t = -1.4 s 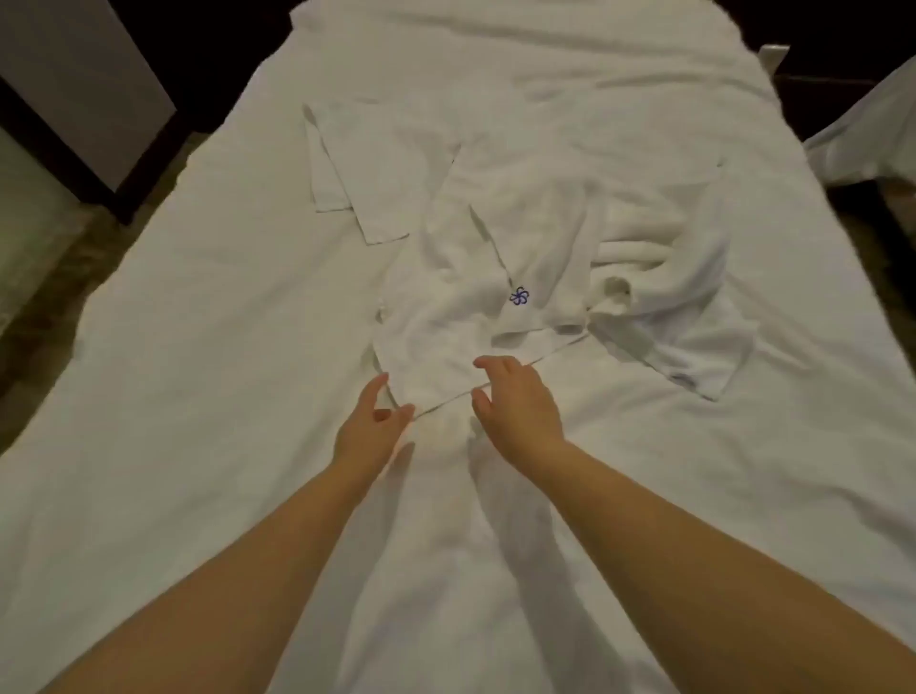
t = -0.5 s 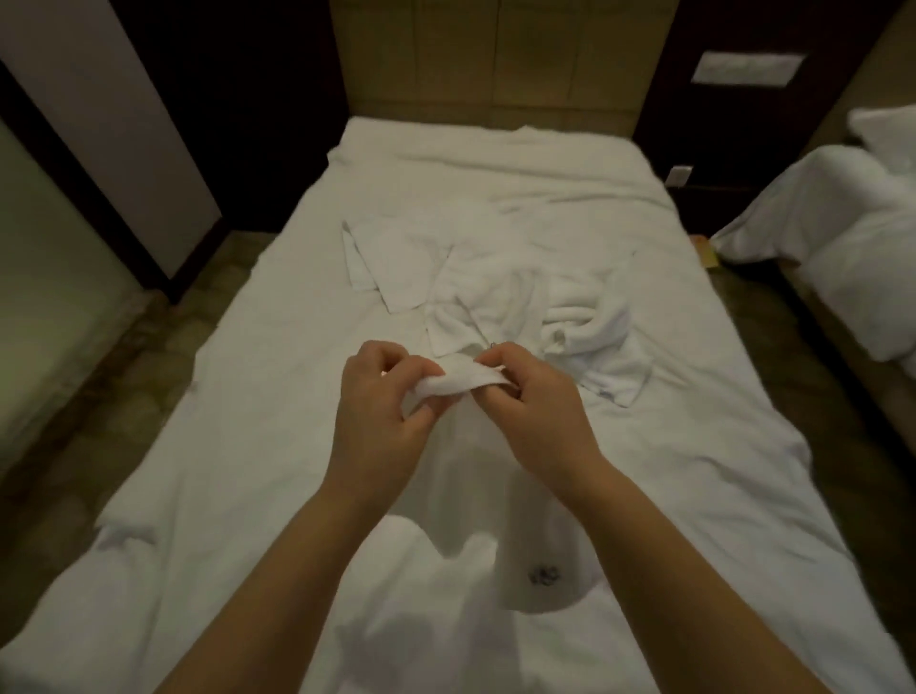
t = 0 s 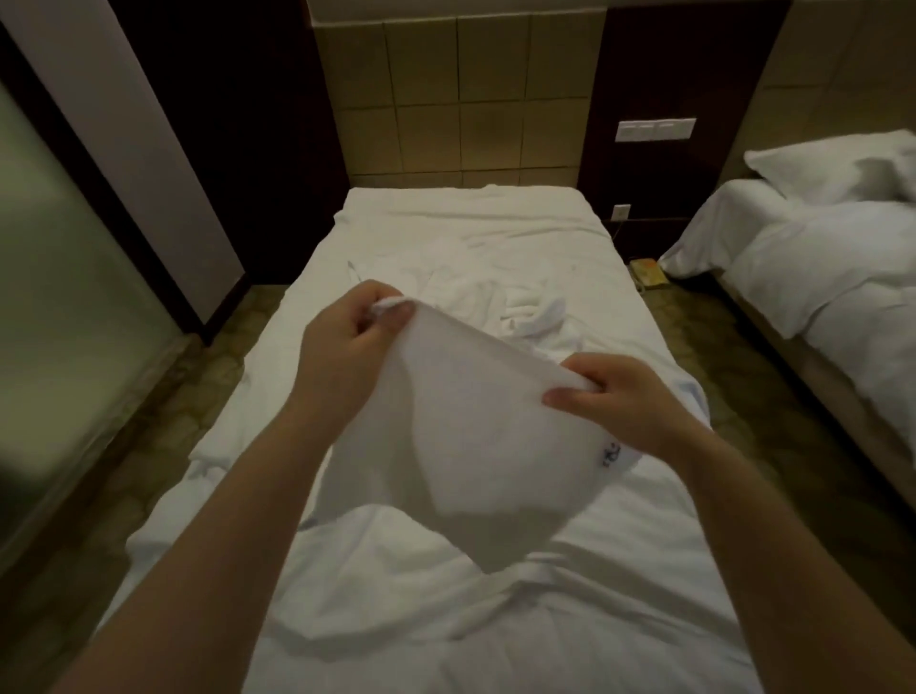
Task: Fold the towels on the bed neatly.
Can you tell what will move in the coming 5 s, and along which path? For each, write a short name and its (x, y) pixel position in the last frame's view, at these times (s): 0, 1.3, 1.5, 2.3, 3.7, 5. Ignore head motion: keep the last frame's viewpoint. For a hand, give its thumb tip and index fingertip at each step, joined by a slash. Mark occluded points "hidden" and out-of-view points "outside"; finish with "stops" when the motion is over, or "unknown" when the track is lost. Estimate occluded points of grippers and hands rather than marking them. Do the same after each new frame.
small white towel with blue flower logo: (472, 429) (432, 416) (420, 426) (385, 486) (502, 400) (679, 389)
left hand: (406, 304)/(406, 322) (305, 370)/(308, 387) (322, 359)/(334, 367) (356, 326)/(384, 330) (442, 287)/(445, 271) (639, 341)/(646, 336)
right hand: (539, 394)/(550, 399) (545, 244)/(558, 242) (503, 286)/(513, 287) (355, 341)/(365, 343) (572, 252)/(600, 280) (763, 301)/(759, 303)

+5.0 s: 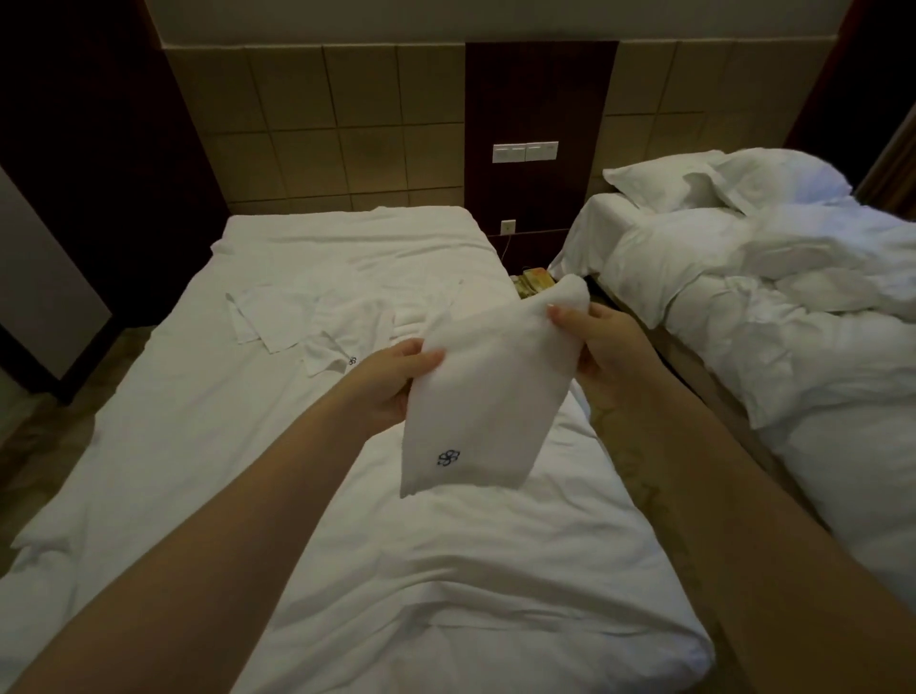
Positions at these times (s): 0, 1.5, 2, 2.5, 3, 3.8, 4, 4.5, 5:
small white towel with blue flower logo: (487, 393) (227, 517) (279, 463) (438, 464) (524, 416) (514, 479) stops
small white towel with blue flower logo: (358, 326) (358, 326) (358, 326) (358, 326) (358, 326) (358, 326) (358, 326) (358, 326) (355, 354)
left hand: (450, 353)/(458, 347) (234, 440)/(221, 371) (252, 417)/(275, 399) (413, 452)/(407, 402) (511, 447)/(493, 403) (393, 372)/(380, 352) (366, 377)/(343, 353) (351, 429)/(323, 399) (344, 422)/(317, 396)
right hand: (546, 306)/(546, 307) (238, 409)/(239, 397) (323, 379)/(322, 372) (484, 424)/(503, 424) (534, 427)/(552, 399) (436, 364)/(431, 362) (408, 359)/(403, 355) (364, 377)/(355, 361) (365, 372)/(367, 381)

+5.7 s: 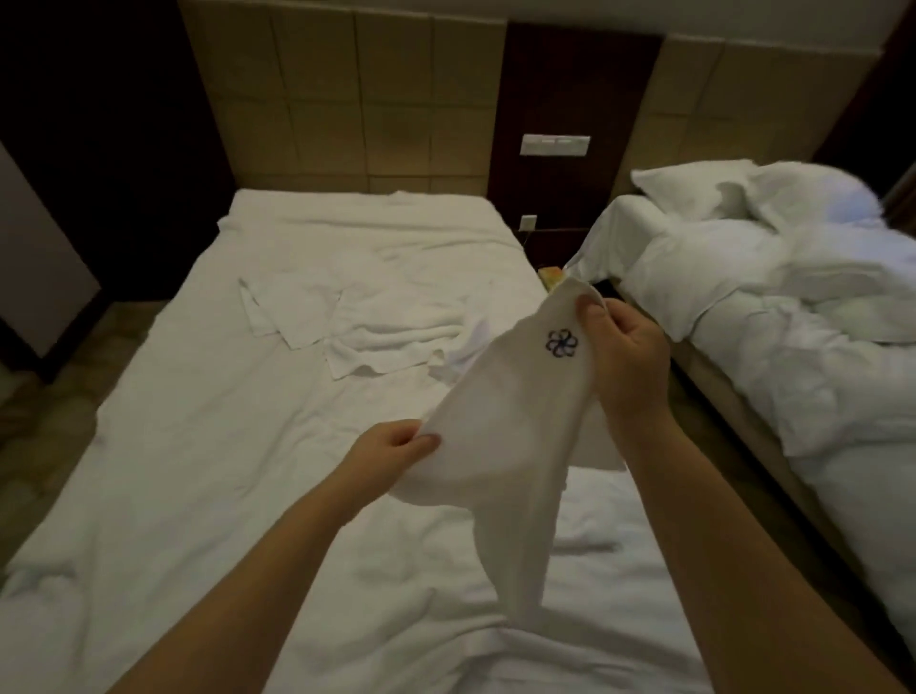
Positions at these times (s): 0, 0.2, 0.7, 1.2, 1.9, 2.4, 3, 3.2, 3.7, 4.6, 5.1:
small white towel with blue flower logo: (515, 436) (540, 483) (545, 678) outside (454, 597) (444, 429) (424, 443) (442, 398) (415, 442) (497, 466) (512, 431)
left hand: (442, 438)/(439, 453) (426, 480)/(426, 502) (534, 512)/(545, 498) (539, 498)/(534, 528) (380, 466)/(373, 495) (318, 343)/(322, 353) (328, 306)/(348, 312) (332, 318)/(351, 335) (330, 284)/(391, 292) (463, 410)/(466, 397) (487, 408)/(477, 400)
right hand: (583, 296)/(567, 330) (672, 355)/(648, 399) (615, 509)/(609, 536) (503, 606)/(497, 575) (496, 505)/(541, 485) (445, 322)/(493, 342) (446, 305)/(480, 305) (471, 280)/(497, 263) (462, 395)/(447, 375) (546, 447)/(602, 385) (567, 420)/(565, 421)

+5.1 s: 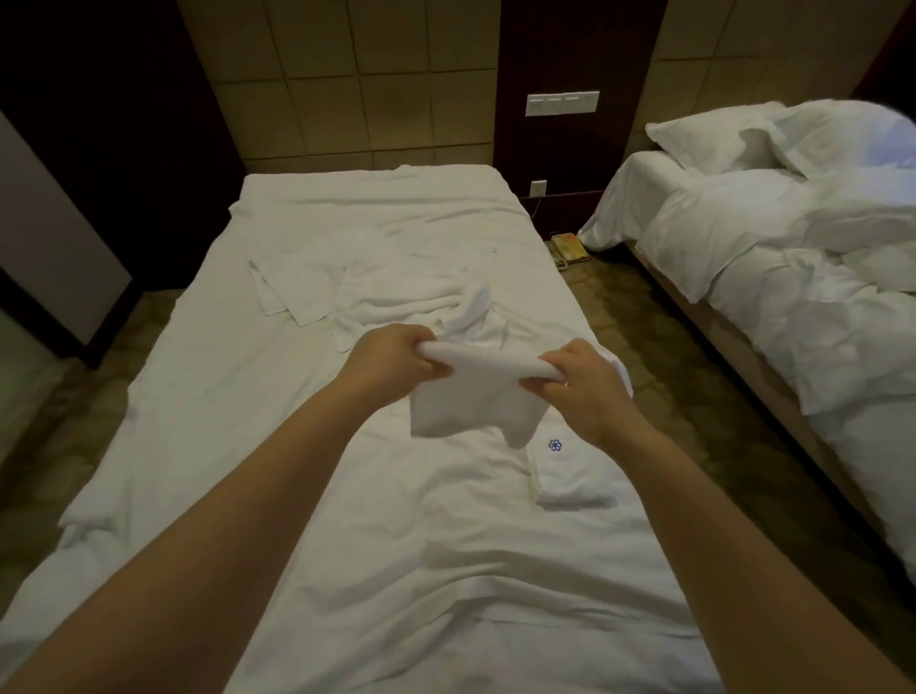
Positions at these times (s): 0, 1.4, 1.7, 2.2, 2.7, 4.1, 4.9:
small white towel with blue flower logo: (479, 386) (465, 352) (479, 396) (464, 434) (467, 411) (575, 420) (570, 458)
left hand: (448, 364)/(439, 356) (443, 381)/(448, 355) (434, 351)/(413, 297) (471, 378)/(467, 355) (471, 375)/(485, 355) (545, 377)/(551, 382) (551, 456)/(533, 452)
right hand: (526, 373)/(527, 374) (524, 322)/(526, 321) (486, 348)/(499, 352) (477, 360)/(487, 362) (489, 350)/(492, 344) (617, 396)/(628, 397) (597, 445)/(603, 445)

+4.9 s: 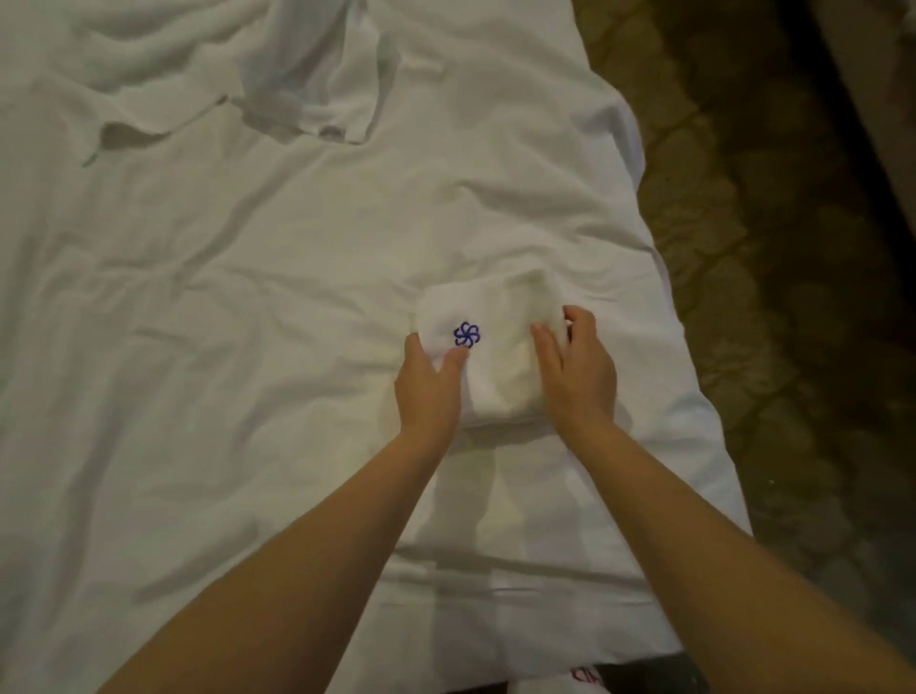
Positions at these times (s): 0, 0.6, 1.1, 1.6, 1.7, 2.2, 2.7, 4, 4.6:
long white towel with blue flower logo: (236, 57) (236, 57) (236, 57) (203, 23) outside outside hidden hidden hidden
left hand: (458, 349)/(430, 340) (365, 312)/(333, 298) (266, 229)/(204, 192) (255, 241)/(191, 193) (229, 210)/(141, 135) unknown
right hand: (541, 326)/(558, 317) (455, 274)/(480, 238) (314, 140)/(318, 103) (290, 128)/(299, 142) (208, 109)/(233, 126) unknown

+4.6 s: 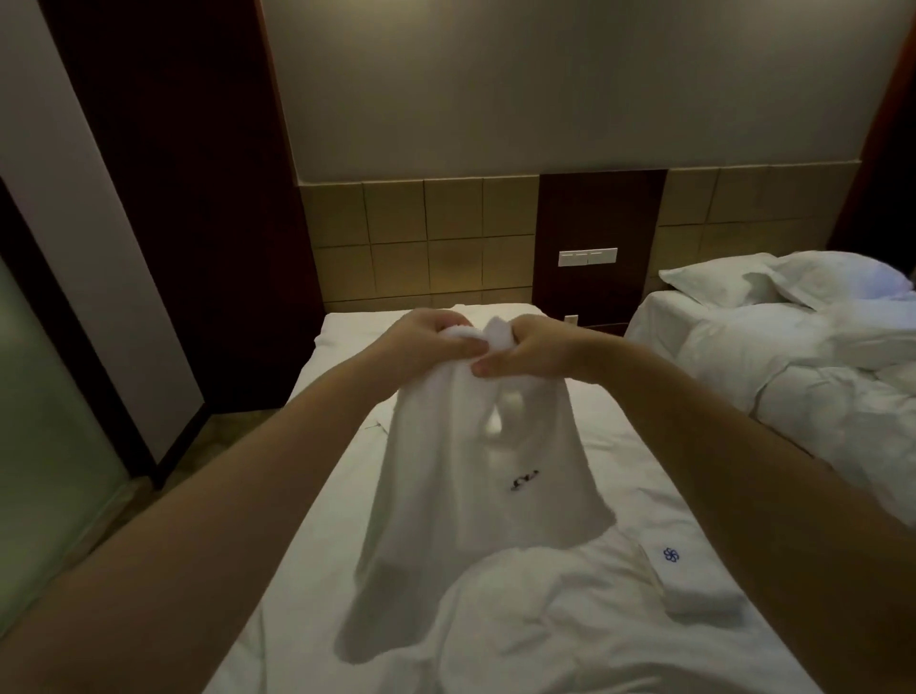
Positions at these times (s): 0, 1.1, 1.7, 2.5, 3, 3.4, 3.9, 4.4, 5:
long white towel with blue flower logo: (465, 479) (475, 505) (466, 501) (430, 557) (461, 515) (460, 573) (496, 527) (534, 537) (544, 573)
left hand: (492, 340)/(483, 346) (350, 340)/(377, 339) (468, 351)/(470, 349) (473, 400)/(460, 397) (454, 419)/(451, 409) (476, 431)/(463, 427) (529, 427)/(509, 415) (457, 403)/(445, 400) (423, 477)/(415, 477)
right hand: (467, 362)/(474, 364) (583, 367)/(558, 340) (467, 365)/(464, 352) (469, 399)/(472, 413) (462, 414)/(469, 405) (481, 446)/(497, 428) (522, 463)/(521, 476) (636, 523)/(678, 539) (685, 500)/(704, 497)

